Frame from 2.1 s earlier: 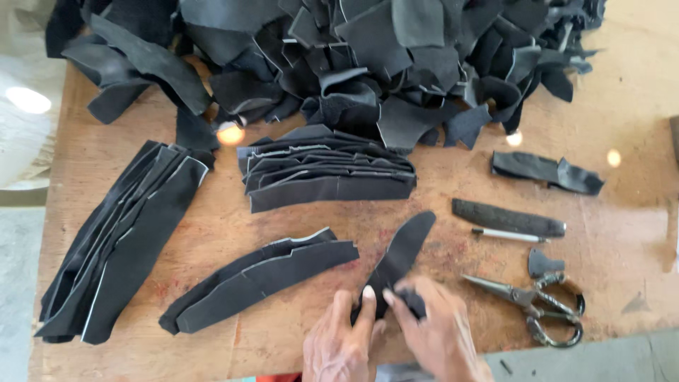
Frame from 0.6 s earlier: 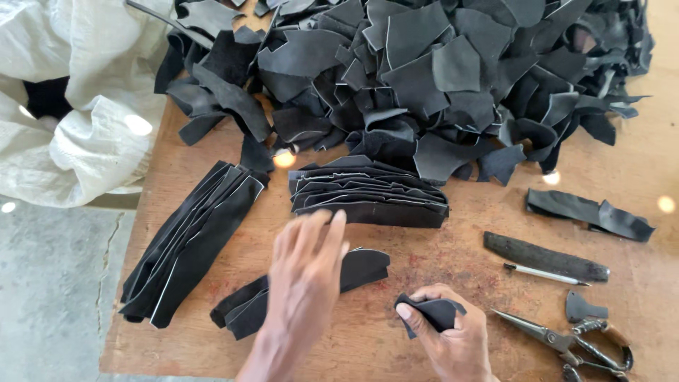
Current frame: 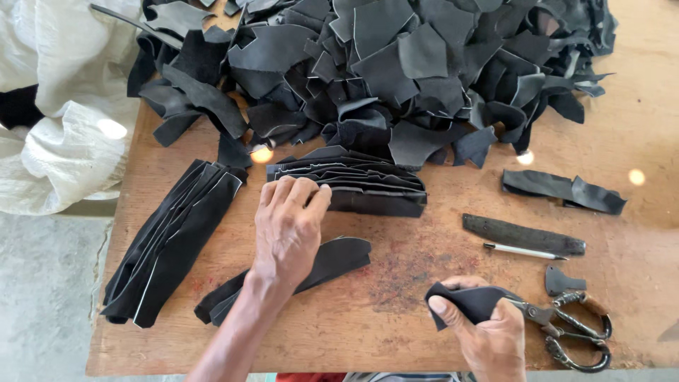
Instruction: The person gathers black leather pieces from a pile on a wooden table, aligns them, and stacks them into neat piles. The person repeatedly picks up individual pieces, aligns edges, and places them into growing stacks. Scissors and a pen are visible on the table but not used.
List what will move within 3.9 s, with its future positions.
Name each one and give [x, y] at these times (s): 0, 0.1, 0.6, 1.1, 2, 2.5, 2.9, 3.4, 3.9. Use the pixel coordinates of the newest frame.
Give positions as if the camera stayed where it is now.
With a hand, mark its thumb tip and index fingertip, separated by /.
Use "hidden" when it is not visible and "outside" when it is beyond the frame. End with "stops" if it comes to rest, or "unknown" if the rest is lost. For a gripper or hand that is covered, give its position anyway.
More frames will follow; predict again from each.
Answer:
folded black leather scrap: [469, 302] [473, 304] [455, 301] [455, 293] [416, 293] [412, 284] [446, 279] [429, 281] [470, 300]
black leather strip: [352, 202] [354, 199] [353, 199] [350, 205] [386, 295] [386, 295] [307, 280] [294, 284] [294, 284]
left hand: [316, 206]/[327, 191] [317, 205]/[325, 186] [317, 214]/[327, 185] [320, 213]/[330, 205] [379, 299]/[375, 291] [379, 303]/[375, 296] [294, 304]/[290, 280] [339, 208]/[343, 191] [337, 206]/[352, 192]
right hand: [435, 300]/[442, 291] [440, 301]/[447, 294] [419, 300]/[424, 293] [420, 295]/[427, 285] [396, 289]/[408, 284] [396, 282]/[407, 278] [411, 283]/[422, 273] [400, 281]/[411, 274] [436, 295]/[446, 290]

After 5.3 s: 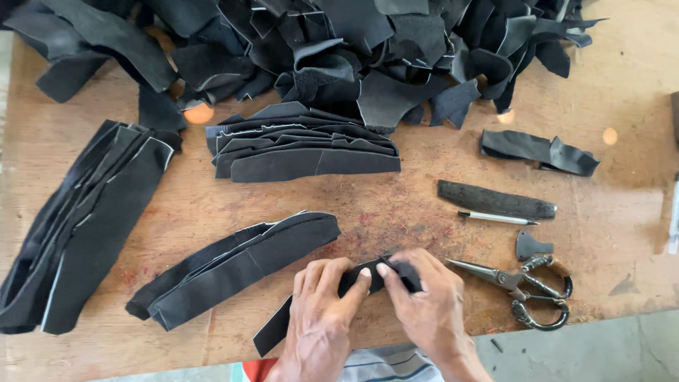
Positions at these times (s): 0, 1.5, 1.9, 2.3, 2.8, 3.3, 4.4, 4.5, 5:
folded black leather scrap: [405, 274] [414, 292] [397, 262] [398, 262] [411, 275] [409, 273] [426, 244] [452, 263] [439, 247]
right hand: [388, 275]/[399, 267] [390, 268]/[400, 262] [389, 255]/[397, 247] [387, 263]/[397, 252] [390, 266]/[402, 258] [394, 273]/[404, 266] [405, 247]/[413, 241] [413, 256]/[422, 247] [407, 243]/[415, 234]

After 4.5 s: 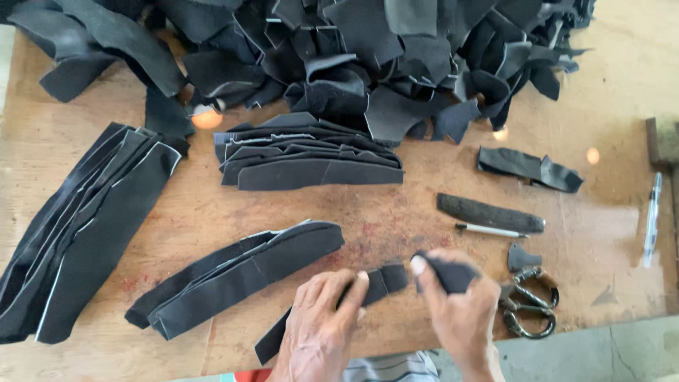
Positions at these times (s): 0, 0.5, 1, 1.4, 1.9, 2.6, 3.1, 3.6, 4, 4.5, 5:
folded black leather scrap: [449, 274] [438, 258] [412, 262] [400, 270] [412, 264] [434, 298] [405, 285] [438, 311] [417, 252] [435, 274] [397, 258]
black leather strip: [347, 297] [345, 296] [326, 292] [226, 280] [226, 280] [226, 280] [226, 280] [226, 280] [226, 280] hidden hidden
black leather strip: [320, 173] [320, 173] [320, 173] [320, 173] [330, 192] [380, 275] [375, 275] [379, 277] [378, 279] [257, 273] [249, 277]
left hand: [360, 317]/[361, 278] [358, 311]/[360, 276] [342, 302]/[346, 269] [297, 248]/[288, 211] [299, 187]/[317, 167] [368, 294]/[366, 281] [367, 300]/[367, 273] [369, 302]/[366, 272] [362, 301]/[364, 265] [234, 282]/[228, 264] [290, 189]/[298, 164]
right hand: [411, 267]/[419, 257] [407, 253]/[414, 245] [384, 255]/[391, 250] [369, 267]/[376, 261] [379, 264]/[386, 259] [407, 290]/[412, 287] [382, 278]/[395, 276] [407, 303]/[417, 297] [392, 246]/[401, 242] [400, 268]/[406, 264] [366, 253]/[372, 251]

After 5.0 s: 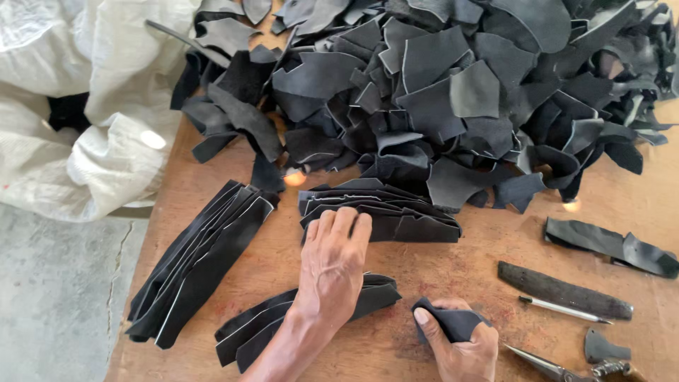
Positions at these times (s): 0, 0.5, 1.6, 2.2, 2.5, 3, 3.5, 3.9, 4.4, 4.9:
folded black leather scrap: [454, 323] outside [460, 331] [461, 324] [464, 332] [457, 320] [467, 348] [469, 374] [442, 348] [441, 350]
black leather strip: [382, 227] [427, 270] [422, 331] [421, 332] [422, 330] [420, 329] [432, 328] [326, 309] [317, 317] [317, 317]
black leather strip: hidden [377, 224] [377, 224] [377, 224] [377, 224] [377, 224] [377, 224] [377, 224] [377, 224] [383, 239]
left hand: [356, 243]/[365, 222] [391, 289]/[402, 277] [410, 371]/[427, 327] [410, 371]/[428, 331] [413, 371]/[429, 330] [411, 370]/[428, 329] [426, 359]/[427, 335] [330, 343]/[322, 318] [350, 304]/[340, 272] [362, 231]/[369, 224]
right hand: [421, 312]/[427, 311] [522, 379]/[528, 369] [442, 326]/[454, 324] [444, 322]/[456, 318] [445, 321]/[458, 318] [444, 320]/[456, 317] [445, 335]/[459, 334] [435, 353]/[449, 349] [414, 337]/[427, 336] [413, 340]/[422, 340]

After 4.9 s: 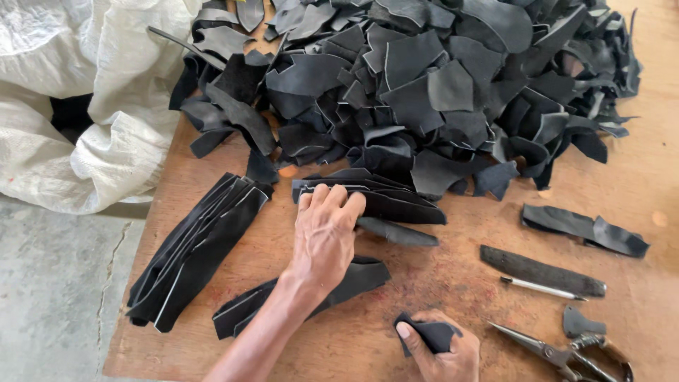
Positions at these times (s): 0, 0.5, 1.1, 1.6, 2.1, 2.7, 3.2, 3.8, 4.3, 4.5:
folded black leather scrap: [431, 334] [522, 374] [447, 335] [445, 322] [451, 342] [452, 353] [458, 363] [442, 303] [540, 358] outside
black leather strip: [371, 226] [423, 327] [416, 329] [417, 330] [418, 326] [417, 324] [356, 306] [305, 303] stops
black leather strip: [382, 208] [382, 208] [382, 208] [382, 208] [382, 208] [382, 208] [382, 208] [377, 206] [411, 243] [438, 322]
left hand: [352, 219]/[358, 211] [423, 324]/[417, 314] [401, 345]/[408, 327] [402, 344]/[410, 325] [400, 347]/[410, 328] [407, 337]/[411, 313] [338, 324]/[342, 302] [353, 217]/[360, 196] [387, 254]/[391, 240] [432, 327]/[436, 305]
right hand: [403, 326]/[412, 326] [491, 362]/[498, 356] [426, 325]/[439, 328] [429, 323]/[444, 325] [426, 326]/[440, 323] [430, 345]/[442, 342] [424, 352]/[435, 350] [408, 297]/[412, 294] [499, 337]/[509, 327] outside/[522, 373]

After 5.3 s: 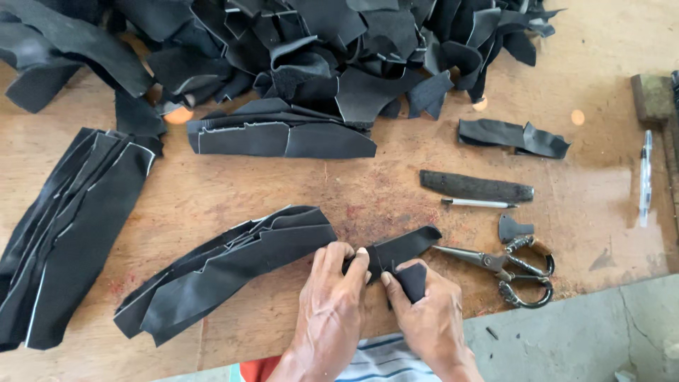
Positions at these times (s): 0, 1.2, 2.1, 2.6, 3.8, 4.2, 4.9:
folded black leather scrap: [412, 281] [403, 253] [412, 276] [422, 295] [375, 269] [376, 274] [417, 285]
black leather strip: [377, 258] [372, 260] [375, 257] [311, 267] [245, 264] stops
bundle of black leather strips: [283, 133] [283, 133] [283, 133] [283, 133] [291, 135] [319, 125] [382, 158]
left hand: [358, 287]/[363, 250] [358, 286]/[363, 250] [359, 285]/[363, 248] [291, 299]/[298, 261] [280, 155]/[257, 91] [299, 158]/[295, 141] [355, 189]/[364, 160]
right hand: [381, 266]/[394, 264] [384, 252]/[397, 252] [387, 273]/[399, 270] [385, 287]/[396, 284] [343, 265]/[355, 262] [346, 272]/[356, 264] [385, 280]/[394, 284]

